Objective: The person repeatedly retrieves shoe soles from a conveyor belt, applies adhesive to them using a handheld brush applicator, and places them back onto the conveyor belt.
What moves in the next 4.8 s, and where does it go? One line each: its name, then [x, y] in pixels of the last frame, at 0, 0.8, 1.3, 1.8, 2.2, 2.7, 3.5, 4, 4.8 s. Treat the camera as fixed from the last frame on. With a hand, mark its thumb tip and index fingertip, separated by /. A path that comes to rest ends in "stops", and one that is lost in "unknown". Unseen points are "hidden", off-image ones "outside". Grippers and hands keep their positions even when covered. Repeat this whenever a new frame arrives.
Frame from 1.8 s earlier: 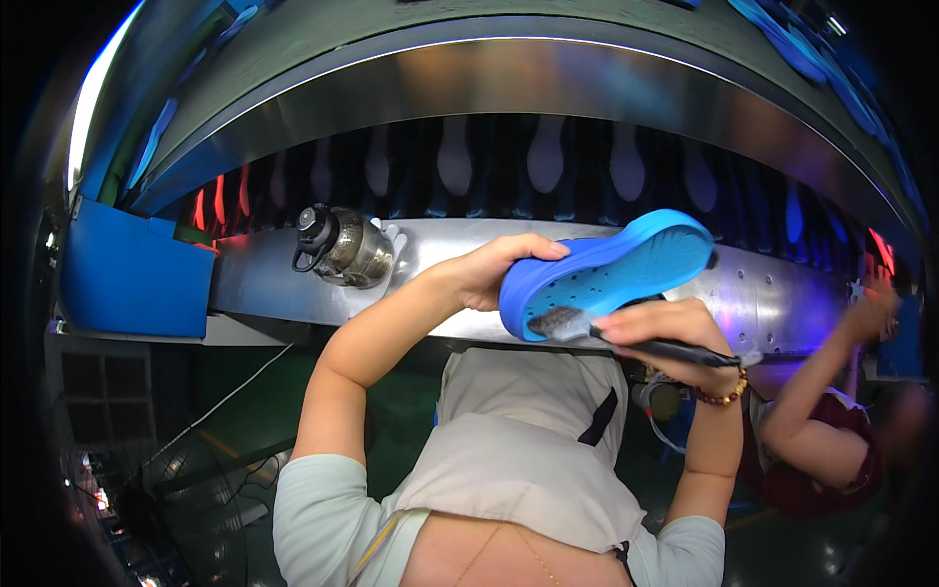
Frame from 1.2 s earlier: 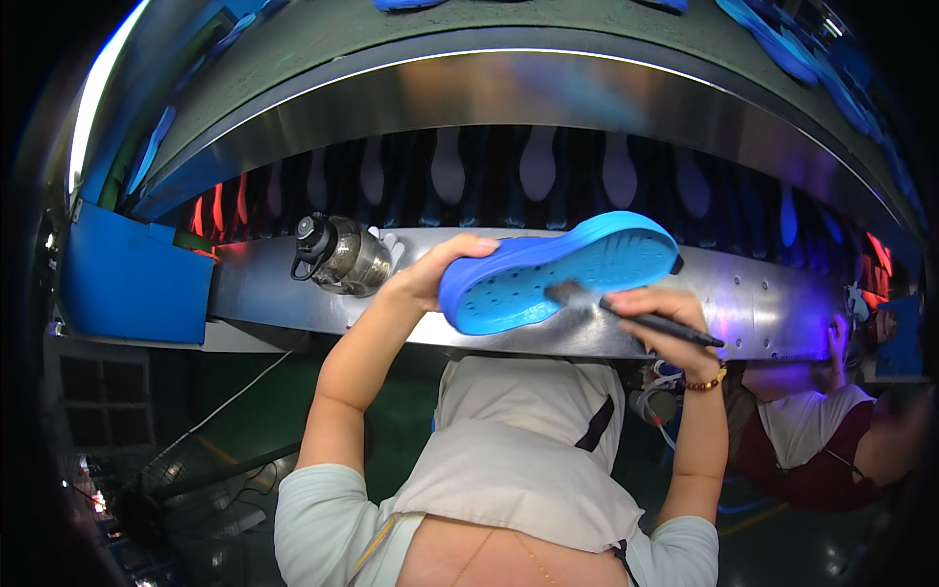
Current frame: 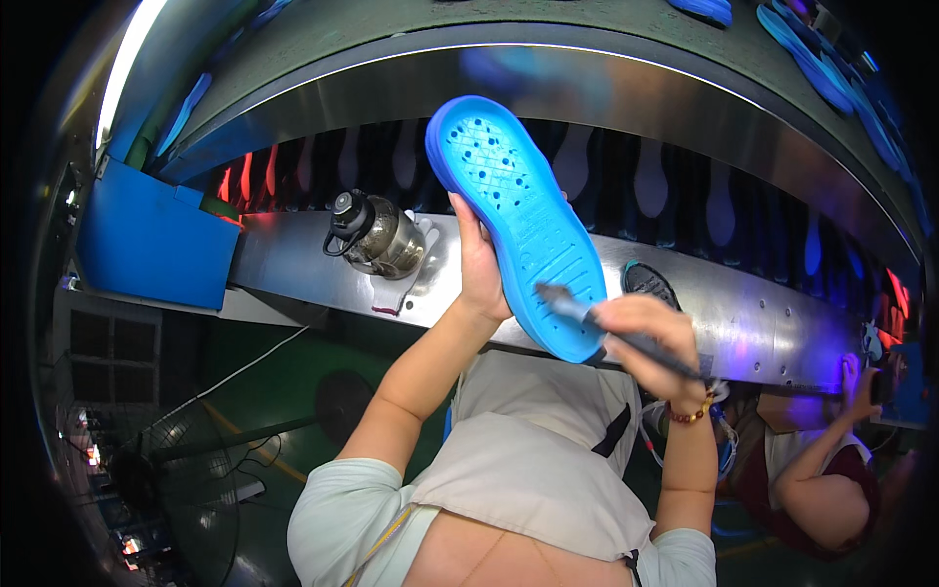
black-handled adhesive brush: [619, 332] [615, 371] [617, 394] [658, 379] [672, 312] [589, 347] [667, 307] [678, 324] [725, 336]
blue shoe sole: [521, 227] [570, 165] [622, 195] [600, 306] [594, 276] [572, 271] [211, 80] stops
blue shoe sole: [701, 9] [701, 9] [701, 9] [701, 9] [701, 9] [701, 9] [701, 9] outside [701, 28]
left hand: [442, 196]/[539, 176] [486, 216]/[536, 190] [526, 182]/[587, 188] [587, 266]/[597, 285] [547, 241]/[581, 260] [519, 260]/[554, 268] outside outside [546, 128]/[545, 80]
right hand: [608, 343]/[605, 324] [597, 377]/[593, 354] [606, 401]/[599, 381] [642, 377]/[626, 366] [664, 326]/[654, 297] [579, 349]/[581, 331] [679, 307]/[668, 299] [686, 322]/[675, 313] [720, 335]/[725, 320]

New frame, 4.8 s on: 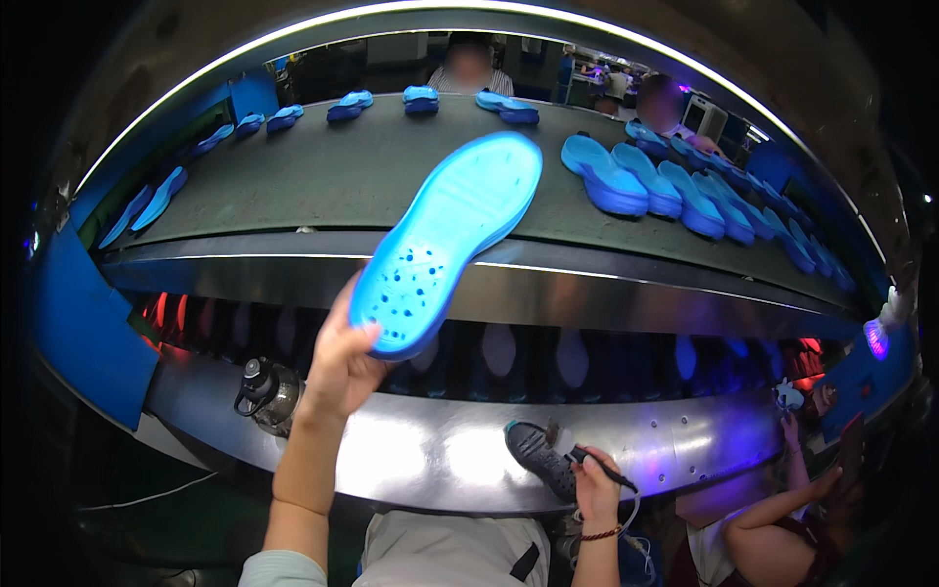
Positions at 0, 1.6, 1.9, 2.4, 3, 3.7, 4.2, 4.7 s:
black-handled adhesive brush: [593, 461] [499, 456] [512, 462] [511, 484] [513, 456] [528, 495] [527, 467] [480, 460]
blue shoe sole: [445, 242] [455, 435] [446, 416] [399, 382] [440, 351] [484, 459] [450, 442] [436, 451]
left hand: [375, 323]/[386, 276] [405, 399]/[476, 405] [383, 390]/[463, 384] [330, 374]/[424, 350] [371, 399]/[444, 376] [461, 433]/[481, 448] [399, 410]/[430, 424] [394, 405]/[457, 411]
right hand: [587, 461]/[590, 447] [491, 450]/[485, 436] [497, 463]/[490, 448] [502, 492]/[494, 477] [517, 469]/[509, 451] [524, 501]/[512, 493] [521, 480]/[512, 466] [471, 469]/[470, 455]

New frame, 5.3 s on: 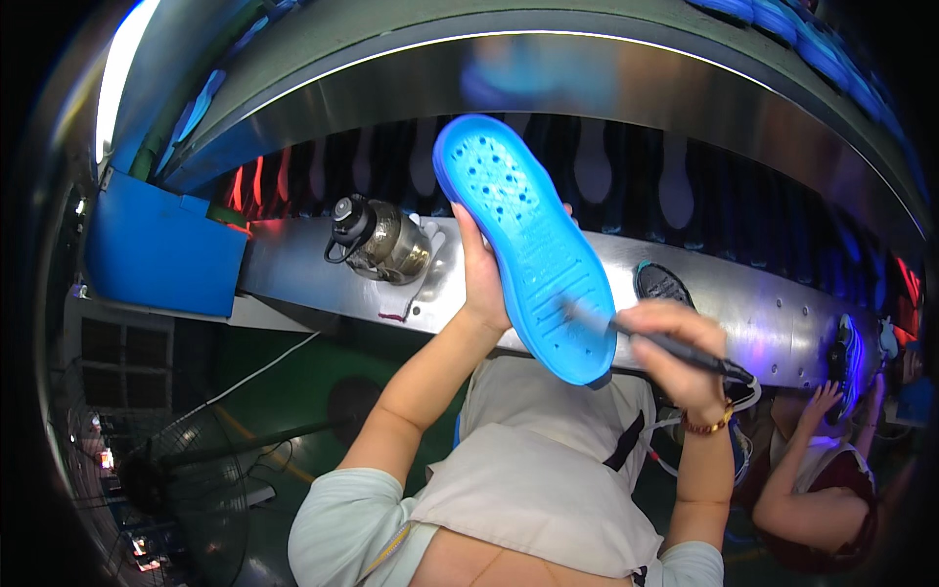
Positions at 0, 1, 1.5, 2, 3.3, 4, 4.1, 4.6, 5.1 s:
black-handled adhesive brush: [653, 339] [650, 328] [653, 357] [671, 388] [633, 311] [650, 286] [664, 261] [726, 289] [687, 288]
blue shoe sole: [528, 249] [602, 156] [653, 250] [601, 319] [575, 257] [587, 265] [594, 264] [516, 235] [217, 86]
left hand: [446, 203]/[548, 186] [492, 199]/[550, 165] [573, 209]/[623, 228] [589, 287]/[605, 296] [546, 238]/[573, 244] [543, 248]/[585, 255] [549, 245]/[588, 251] [416, 267]/[468, 246] [229, 70]/[260, 42]
right hand: [622, 348]/[619, 330] [633, 345]/[637, 316] [642, 367]/[639, 349] [650, 390]/[639, 374] [619, 300]/[611, 290] [638, 273]/[638, 263] [656, 249]/[659, 241] [755, 293]/[738, 278] [721, 297]/[699, 285]

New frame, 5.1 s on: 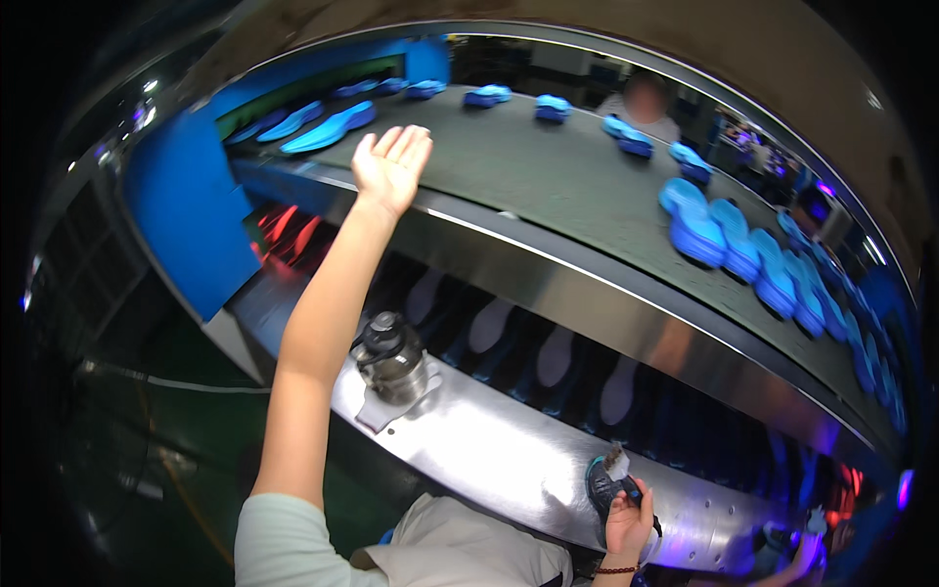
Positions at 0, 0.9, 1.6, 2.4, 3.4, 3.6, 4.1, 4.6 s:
black-handled adhesive brush: [627, 481] [653, 498] [639, 457] [640, 466] [610, 500] [636, 481] [606, 527] [634, 497]
blue shoe sole: [691, 222] [620, 282] [580, 471] [576, 471] [569, 458] [570, 453] [564, 442] [571, 408]
left hand: [368, 133]/[399, 127] [568, 309]/[559, 262] [548, 424]/[610, 458] [549, 425]/[605, 454] [531, 416]/[587, 436] [531, 414]/[589, 432] [517, 410]/[598, 434] [516, 391]/[612, 402]
right hand: [653, 492]/[637, 481] [653, 506]/[660, 495] [639, 461]/[639, 447] [621, 461]/[624, 446] [590, 504]/[596, 485] [622, 482]/[626, 466] [585, 535]/[590, 515] [618, 500]/[628, 484]

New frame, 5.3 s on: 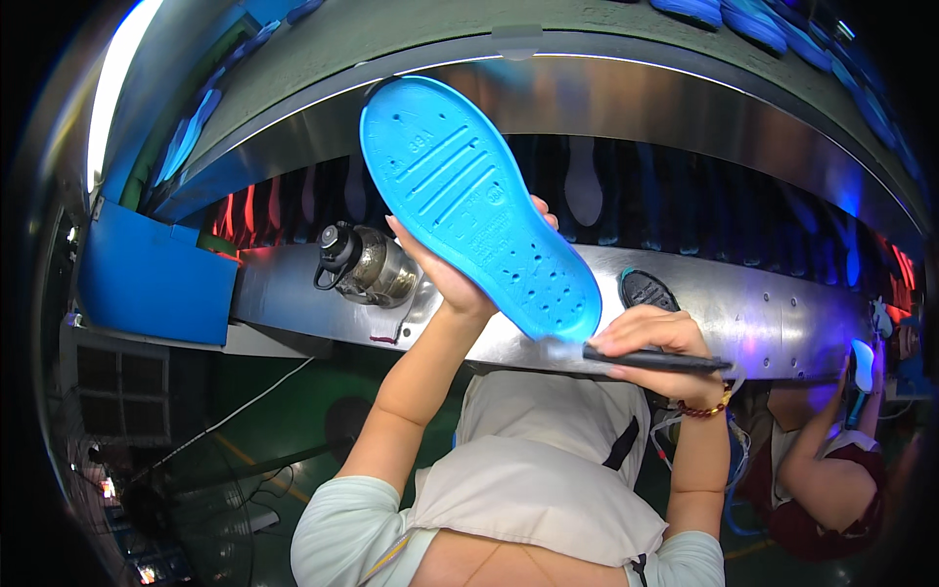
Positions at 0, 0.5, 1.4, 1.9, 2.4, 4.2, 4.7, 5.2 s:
black-handled adhesive brush: [634, 357] [632, 323] [629, 328] [620, 327] hidden hidden [622, 337] [624, 346]
blue shoe sole: [481, 213] [483, 199] [533, 177] [533, 184] stops
left hand: [384, 222]/[505, 172] [387, 215]/[508, 168] [499, 275]/[556, 232] [493, 272]/[544, 231] [504, 278]/[550, 236] [497, 269]/[549, 234] [493, 270]/[544, 238] [495, 269]/[553, 229]
right hand: [611, 372]/[605, 350] [616, 333]/[615, 305] [624, 333]/[623, 312] [617, 333]/[615, 313] unknown

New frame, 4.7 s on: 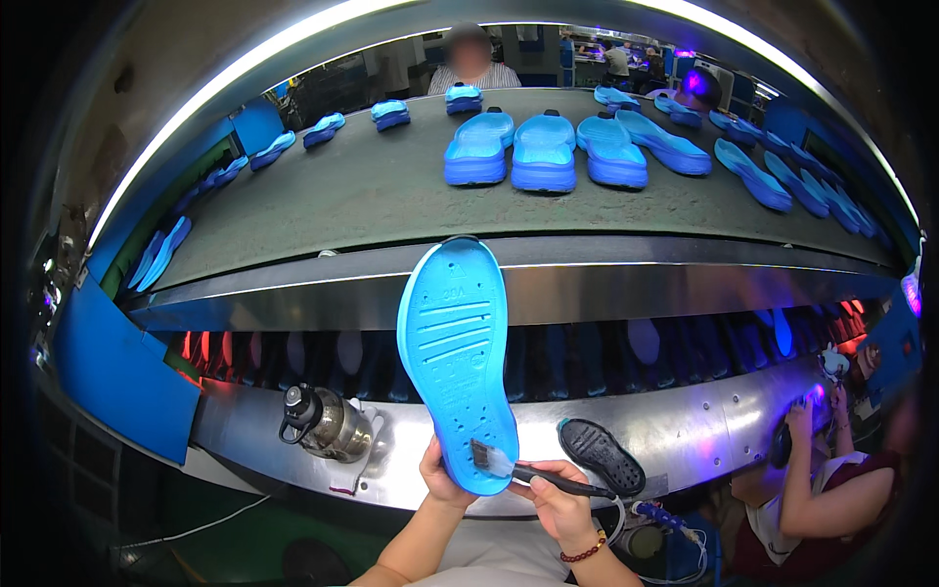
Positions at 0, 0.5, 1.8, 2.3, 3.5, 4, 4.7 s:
black-handled adhesive brush: [540, 475] [540, 482] [616, 487] [594, 512] [542, 512] [570, 485] [561, 480]
blue shoe sole: [458, 364] [461, 366] [541, 443] [498, 428] [451, 424] [449, 389] [498, 350]
left hand: [429, 433]/[470, 403] [428, 434]/[475, 398] [484, 417]/[519, 427] [418, 392]/[463, 402] [375, 394]/[460, 370] [365, 360]/[456, 335] [429, 405]/[481, 375]
right hand: [534, 479]/[530, 464] [536, 489]/[533, 471] [602, 510]/[588, 499] [583, 519]/[575, 504] [535, 520]/[526, 508] [566, 500]/[562, 482] [543, 504]/[536, 489]

